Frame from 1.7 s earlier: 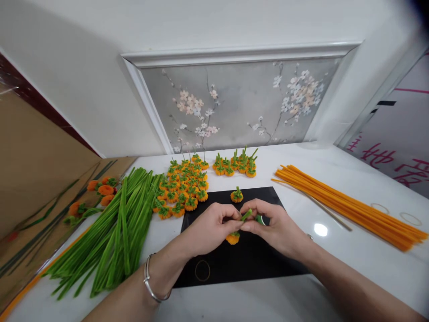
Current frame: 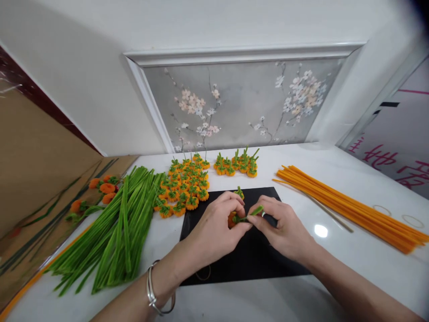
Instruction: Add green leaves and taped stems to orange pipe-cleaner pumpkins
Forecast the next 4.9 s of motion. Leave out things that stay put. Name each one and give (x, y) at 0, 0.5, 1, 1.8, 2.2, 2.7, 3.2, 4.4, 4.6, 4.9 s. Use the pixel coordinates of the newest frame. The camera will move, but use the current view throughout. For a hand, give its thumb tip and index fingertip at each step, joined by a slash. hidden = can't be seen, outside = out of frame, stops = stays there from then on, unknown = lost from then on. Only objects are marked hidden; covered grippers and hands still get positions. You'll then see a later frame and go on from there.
orange pipe-cleaner pumpkin with green stem: (233, 218) (236, 232) (235, 240) (233, 249) (238, 241) (236, 243) (244, 240) (234, 242) (235, 244) (232, 246)
left hand: (248, 223)/(245, 223) (239, 222)/(241, 233) (248, 234)/(247, 225) (248, 239)/(249, 216) (254, 232)/(251, 209) (249, 233)/(250, 203) (253, 239)/(254, 208) (251, 230)/(252, 207) stops
right hand: (251, 216)/(251, 224) (251, 217)/(244, 223) (250, 219)/(245, 227) (245, 225)/(248, 236) (250, 218)/(257, 228) (248, 221)/(249, 230) (250, 217)/(253, 226) (249, 219)/(248, 229) (250, 221)/(243, 226) (250, 219)/(248, 229)

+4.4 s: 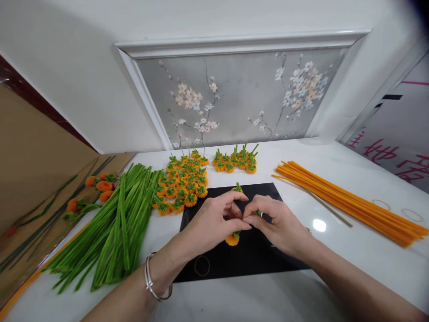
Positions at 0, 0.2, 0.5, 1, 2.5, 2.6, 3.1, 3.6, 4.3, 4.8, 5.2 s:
orange pipe-cleaner pumpkin with green stem: (232, 239) (233, 241) (230, 243) (228, 234) (220, 230) (219, 229) (206, 228) (212, 235) (211, 233) (211, 231) (212, 235)
roll of green floral tape: (263, 218) (263, 218) (263, 218) (263, 218) (263, 218) (263, 218) (272, 223) (275, 219) (278, 215) (269, 205) (275, 213)
left hand: (249, 226)/(250, 203) (249, 227)/(250, 202) (249, 226)/(249, 203) (246, 224)/(248, 204) (242, 215)/(240, 208) (240, 215)/(237, 211) (230, 206)/(226, 209) (237, 213)/(233, 215) (233, 207)/(229, 211) (232, 205)/(229, 210) (234, 209)/(230, 213)
right hand: (247, 216)/(247, 225) (248, 218)/(241, 223) (248, 215)/(246, 225) (248, 212)/(246, 220) (253, 215)/(244, 201) (254, 211)/(244, 201) (267, 211)/(254, 215) (259, 203)/(244, 204) (281, 204)/(270, 204) (268, 215)/(269, 216) (276, 203)/(268, 202)

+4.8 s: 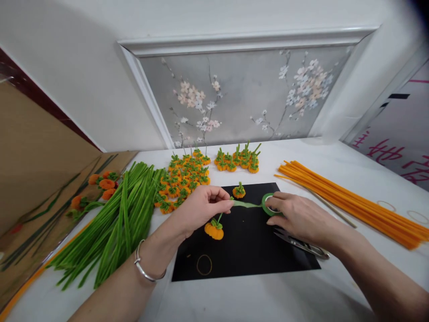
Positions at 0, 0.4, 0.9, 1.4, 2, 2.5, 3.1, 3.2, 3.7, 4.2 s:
orange pipe-cleaner pumpkin with green stem: (214, 230) (214, 234) (226, 248) (229, 247) (229, 238) (230, 238) hidden hidden hidden (226, 241)
roll of green floral tape: (271, 205) (278, 213) (281, 215) (288, 218) stops
left hand: (235, 204)/(231, 208) (237, 208)/(233, 212) (254, 227)/(248, 232) (254, 226)/(248, 208) (248, 225)/(248, 213) (251, 227)/(254, 213) (245, 220)/(255, 210) (244, 220)/(256, 208) (254, 229)/(257, 204) (250, 219)/(253, 206)
right hand: (270, 214)/(271, 216) (278, 202)/(271, 202) (247, 224)/(243, 211) (253, 219)/(247, 220) (254, 213)/(251, 223) (254, 212)/(252, 223) (257, 212)/(250, 222) (257, 212)/(250, 221) (256, 210)/(254, 222) (255, 210)/(251, 221)

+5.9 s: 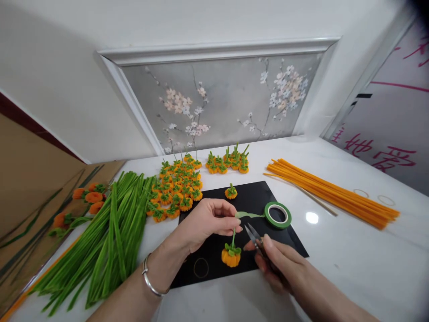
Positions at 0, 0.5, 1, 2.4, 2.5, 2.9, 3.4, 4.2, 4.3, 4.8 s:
orange pipe-cleaner pumpkin with green stem: (231, 257) (232, 261) (230, 260) hidden hidden hidden hidden (219, 244) stops
left hand: (245, 224)/(237, 220) (248, 230)/(242, 221) (246, 229)/(240, 219) (237, 222)/(241, 203) (233, 223)/(241, 205) (231, 222)/(243, 211) (231, 224)/(242, 214) (241, 220)/(242, 208) (242, 221)/(244, 209) (239, 229)/(239, 215)
right hand: (261, 236)/(253, 259) (255, 227)/(247, 252) (259, 228)/(252, 251) (239, 215)/(244, 228) (239, 216)/(243, 228) (248, 216)/(246, 227) (245, 217)/(240, 226) (244, 216)/(245, 227) (244, 215)/(247, 230) (246, 219)/(244, 230)

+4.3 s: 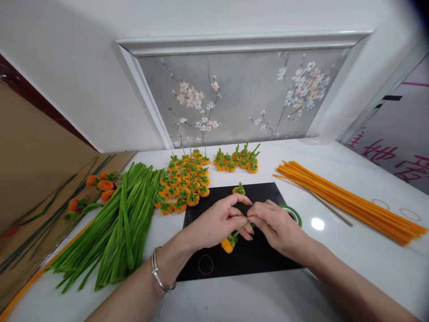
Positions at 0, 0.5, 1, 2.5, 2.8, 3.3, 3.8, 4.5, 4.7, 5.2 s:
orange pipe-cleaner pumpkin with green stem: (228, 243) (226, 244) (227, 246) (202, 164) (203, 165) hidden hidden hidden hidden hidden
orange pipe-cleaner pumpkin with green stem: (239, 191) (239, 191) (239, 191) (239, 191) (239, 191) (239, 191) (239, 191) (237, 192) (241, 207) (234, 208)
left hand: (250, 220)/(252, 208) (246, 228)/(247, 214) (250, 231)/(250, 224) (207, 155)/(203, 156) (206, 159)/(205, 159) (207, 143)/(210, 144) (226, 208)/(228, 199) (239, 189)/(240, 193) (244, 201)/(244, 206) (239, 211)/(243, 204)
right hand: (252, 215)/(255, 230) (255, 218)/(251, 229) (257, 219)/(254, 231) (256, 225)/(238, 228) (256, 227)/(238, 229) (281, 197)/(263, 186) (275, 189)/(268, 185) (274, 190)/(268, 186) (262, 199)/(256, 188) (254, 210)/(245, 212)

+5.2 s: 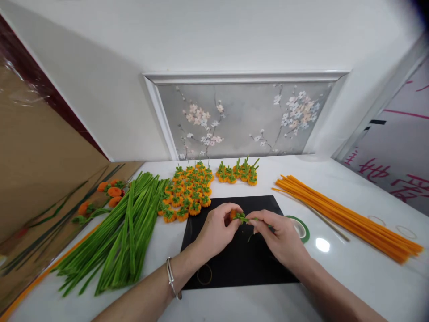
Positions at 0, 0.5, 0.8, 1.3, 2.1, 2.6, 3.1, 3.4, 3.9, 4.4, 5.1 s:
orange pipe-cleaner pumpkin with green stem: (236, 216) (238, 224) (239, 222) (244, 230) (238, 219) (245, 227) (244, 224) (247, 226) (249, 227) (247, 226) (246, 226)
left hand: (240, 220)/(244, 214) (243, 225)/(245, 227) (246, 224)/(244, 220) (252, 233)/(251, 229) (240, 213)/(239, 211) (247, 219)/(242, 220) (247, 219)/(243, 221) (251, 221)/(245, 221) (251, 224)/(248, 221) (251, 223)/(246, 219) (248, 223)/(246, 217)
right hand: (254, 219)/(246, 221) (259, 218)/(254, 209) (257, 229)/(256, 233) (253, 221)/(253, 224) (255, 224)/(254, 230) (257, 217)/(248, 215) (270, 208)/(262, 202) (271, 209)/(267, 201) (266, 211)/(263, 208) (268, 209)/(258, 203) (259, 219)/(253, 220)

